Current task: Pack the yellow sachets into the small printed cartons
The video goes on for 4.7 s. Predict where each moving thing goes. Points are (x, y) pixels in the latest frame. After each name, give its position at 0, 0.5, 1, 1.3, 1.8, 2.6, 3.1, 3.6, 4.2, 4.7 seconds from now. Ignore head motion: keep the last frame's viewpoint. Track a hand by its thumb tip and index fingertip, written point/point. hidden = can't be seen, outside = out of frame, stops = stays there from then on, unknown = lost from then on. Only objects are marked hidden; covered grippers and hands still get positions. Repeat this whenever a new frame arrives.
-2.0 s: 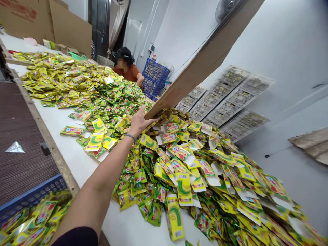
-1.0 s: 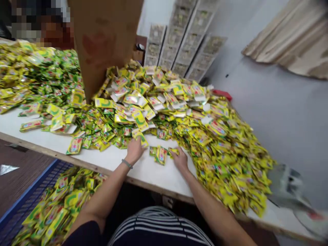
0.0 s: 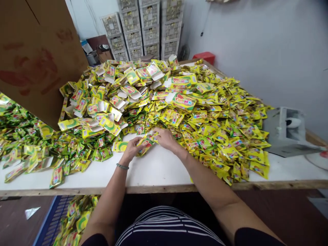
small printed carton: (145, 146) (146, 152) (148, 151) (146, 148) (140, 148) (142, 146) (144, 151) (144, 150) (144, 151) (134, 162)
left hand: (147, 144)/(146, 141) (151, 149)/(149, 145) (152, 148)/(150, 144) (149, 145)/(148, 141) (147, 142)/(144, 137) (143, 139)/(140, 134) (142, 142)/(139, 139) (143, 141)/(141, 138) (143, 142)/(144, 140) (135, 154)/(135, 152)
right hand: (156, 136)/(152, 135) (152, 141)/(150, 136) (151, 136)/(153, 131) (150, 135)/(152, 134) (146, 137)/(149, 138) (145, 141)/(145, 140) (145, 143)/(143, 141) (147, 141)/(143, 140) (148, 143)/(144, 141) (144, 146)/(142, 149)

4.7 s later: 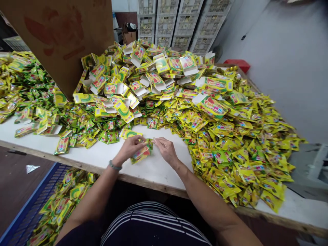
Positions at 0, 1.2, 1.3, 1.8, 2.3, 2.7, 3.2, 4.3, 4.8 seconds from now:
small printed carton: (130, 135) (130, 135) (130, 135) (130, 135) (130, 135) (130, 135) (130, 135) (136, 138) (135, 148)
bunch of yellow and green sachets: (149, 143) (151, 145) (148, 139) (148, 136) (147, 136) (149, 138) (151, 136) (160, 141) (162, 138)
left hand: (146, 145)/(144, 143) (151, 144)/(148, 141) (149, 137)/(145, 137) (146, 135)/(147, 130) (143, 134)/(145, 131) (146, 135)/(147, 133) (146, 135)/(149, 130) (143, 131)/(138, 127) (144, 154)/(135, 139)
right hand: (155, 140)/(151, 142) (159, 143)/(155, 138) (159, 137)/(155, 132) (161, 128)/(157, 123) (163, 125)/(158, 122) (169, 134)/(166, 130) (160, 136)/(161, 134) (155, 143)/(156, 138) (159, 140)/(159, 134)

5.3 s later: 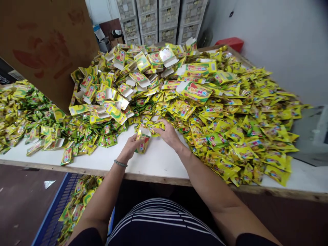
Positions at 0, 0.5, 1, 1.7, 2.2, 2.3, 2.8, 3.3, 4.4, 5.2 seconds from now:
small printed carton: (142, 141) (148, 146) (149, 148) (147, 144) (144, 141) (144, 142) (145, 141) (147, 144) hidden hidden
bunch of yellow and green sachets: (158, 126) (156, 131) (155, 135) hidden hidden hidden hidden hidden hidden hidden
bunch of yellow and green sachets: hidden hidden hidden hidden hidden hidden hidden hidden (138, 136) (150, 142)
left hand: (146, 139)/(146, 138) (151, 140)/(149, 140) (152, 143)/(151, 141) (149, 140)/(148, 136) (143, 134)/(139, 129) (142, 134)/(139, 130) (143, 135)/(140, 131) (144, 135)/(141, 133) (114, 145)/(114, 149) (148, 139)/(148, 139)
right hand: (153, 128)/(154, 123) (153, 132)/(154, 128) (152, 137)/(149, 133) (150, 131)/(151, 134) (146, 132)/(146, 132) (144, 135)/(145, 134) (146, 136)/(144, 131) (147, 134)/(146, 133) (138, 137)/(136, 137) (147, 138)/(151, 137)

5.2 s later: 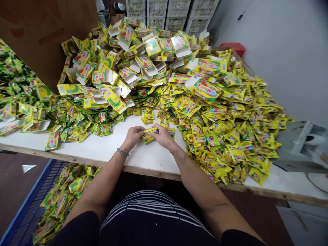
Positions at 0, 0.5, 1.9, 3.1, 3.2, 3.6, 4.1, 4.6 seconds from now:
small printed carton: (114, 100) (114, 100) (148, 138) (148, 139) (148, 137) (147, 135) (148, 132) (146, 136)
bunch of yellow and green sachets: (150, 135) (151, 138) (160, 130) (155, 128) hidden hidden hidden hidden
left hand: (148, 132)/(147, 132) (150, 133)/(147, 136) (153, 134)/(151, 132) (154, 134)/(153, 130) (153, 133)/(151, 128) (149, 126)/(145, 119) (151, 128)/(148, 121) (148, 126)/(144, 123)
right hand: (148, 131)/(151, 131) (148, 136)/(147, 131) (158, 128)/(157, 126) (155, 127)/(153, 125) (154, 126)/(152, 128) (150, 126)/(149, 125) (152, 125)/(151, 121) (150, 126)/(148, 126)

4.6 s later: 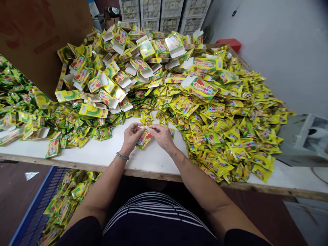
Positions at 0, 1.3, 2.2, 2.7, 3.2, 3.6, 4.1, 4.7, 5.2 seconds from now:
small printed carton: (144, 138) (111, 153) hidden hidden hidden hidden hidden hidden hidden
small printed carton: (93, 111) (93, 111) (93, 111) (93, 111) (93, 111) (93, 111) (94, 109) (144, 137) (143, 138)
bunch of yellow and green sachets: hidden hidden (153, 145) (150, 134) (147, 132) (153, 130) (151, 130) (156, 130) (152, 127)
left hand: (146, 129)/(142, 126) (120, 145)/(118, 141) (135, 132)/(130, 132) (147, 137)/(144, 131) (146, 134)/(141, 130) (117, 123)/(116, 119) (101, 111)/(101, 113) (145, 132)/(144, 133) (149, 139)/(148, 131)
right hand: (148, 128)/(146, 128) (165, 122)/(166, 123) (151, 146)/(154, 143) (152, 130)/(152, 130) (146, 131)/(148, 126) (150, 130)/(153, 130) (149, 130)/(150, 128) (153, 128)/(154, 128) (151, 129)/(152, 125)

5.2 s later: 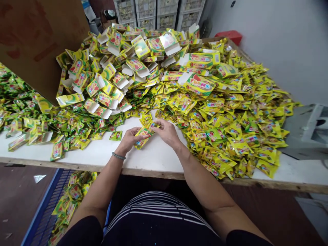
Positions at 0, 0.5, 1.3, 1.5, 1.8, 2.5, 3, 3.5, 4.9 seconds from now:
small printed carton: (142, 137) (142, 141) (141, 137) (139, 137) (140, 138) (139, 138) (135, 140) hidden hidden
left hand: (148, 138)/(147, 131) (147, 136)/(145, 131) (142, 129)/(140, 124) (141, 130)/(135, 124) (141, 130)/(136, 125) (141, 129)/(137, 127) (136, 130)/(133, 127) (107, 135)/(103, 140) (135, 128)/(133, 130)
right hand: (150, 128)/(151, 124) (144, 131)/(144, 137) (146, 129)/(144, 123) (146, 130)/(142, 126) (144, 130)/(141, 129) (146, 132)/(141, 129) (143, 133)/(137, 131) (148, 128)/(145, 128) (141, 133)/(144, 129)

